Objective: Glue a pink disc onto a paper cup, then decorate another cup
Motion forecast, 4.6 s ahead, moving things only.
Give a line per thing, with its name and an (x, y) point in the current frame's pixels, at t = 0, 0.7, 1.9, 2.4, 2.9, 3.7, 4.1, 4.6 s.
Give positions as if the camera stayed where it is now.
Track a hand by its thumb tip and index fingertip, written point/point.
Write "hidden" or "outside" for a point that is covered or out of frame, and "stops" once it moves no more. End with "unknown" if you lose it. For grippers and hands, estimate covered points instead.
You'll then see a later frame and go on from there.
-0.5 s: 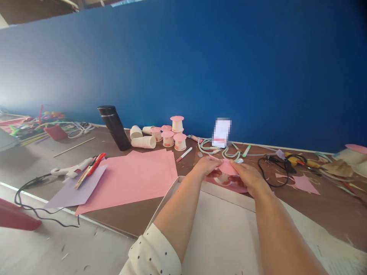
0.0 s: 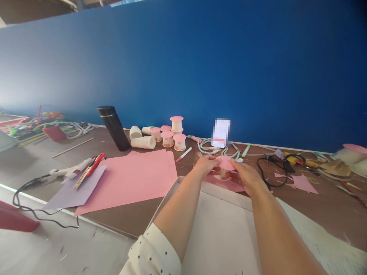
left hand: (223, 159)/(218, 160) (226, 161)/(219, 160) (227, 164)/(219, 160) (227, 163)/(220, 161) (226, 162)/(219, 162) (223, 158)/(219, 161) (220, 151)/(217, 159) unknown
right hand: (228, 159)/(229, 162) (228, 165)/(230, 163) (227, 164)/(225, 162) (226, 166)/(225, 162) (228, 160)/(227, 162) (230, 158)/(228, 163) (235, 153)/(232, 161) (228, 157)/(229, 162)

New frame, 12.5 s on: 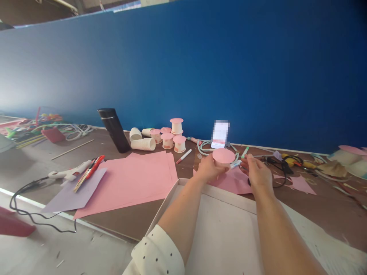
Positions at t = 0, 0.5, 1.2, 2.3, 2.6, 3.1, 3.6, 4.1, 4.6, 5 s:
paper cup with pink disc: (223, 166) (219, 160) (214, 151) (198, 136) (197, 135) (193, 135) (190, 136) stops
right hand: (248, 155)/(243, 156) (240, 156)/(235, 158) (228, 160)/(226, 161) (219, 168)/(217, 168) (218, 169)/(215, 168) stops

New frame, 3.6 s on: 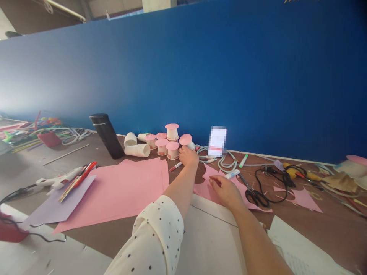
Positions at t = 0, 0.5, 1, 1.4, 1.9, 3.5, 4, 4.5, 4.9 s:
left hand: (193, 150)/(186, 149) (193, 146)/(184, 146) stops

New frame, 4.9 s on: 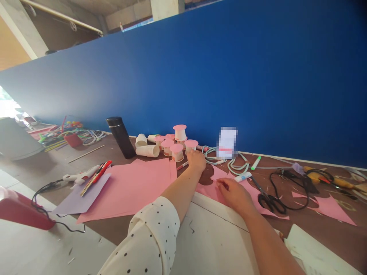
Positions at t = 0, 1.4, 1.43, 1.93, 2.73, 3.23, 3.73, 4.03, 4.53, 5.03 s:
white marker with pink tip: (183, 165) (183, 165) (183, 165) (183, 165) (186, 161) (191, 165) (200, 160) (222, 168) (250, 175) (262, 181)
right hand: (220, 182)/(217, 182) (220, 183)/(218, 182) (220, 183)/(218, 182) (220, 184)/(218, 182) (219, 185)/(218, 182) (221, 184)/(219, 181) (232, 175)/(231, 174) (218, 174)/(217, 181) (233, 171)/(229, 175) (242, 172)/(235, 174)

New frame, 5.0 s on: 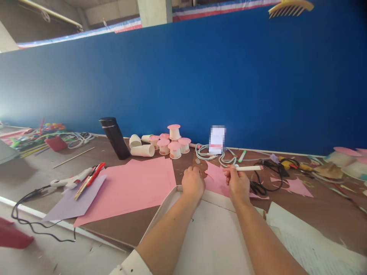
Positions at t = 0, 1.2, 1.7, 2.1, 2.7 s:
white marker with pink tip: (248, 168) (250, 170) (245, 172) (222, 174) (227, 174)
small pink paper scrap: (213, 170) (209, 161) (203, 153) (213, 157) (210, 154)
left hand: (199, 173)/(199, 175) (203, 163)/(204, 162) (203, 154)/(199, 158) (211, 158)/(207, 161) (209, 155)/(205, 158)
right hand: (232, 164)/(226, 167) (235, 164)/(231, 167) (229, 164)/(228, 163) (212, 169)/(213, 163) (216, 168)/(218, 166)

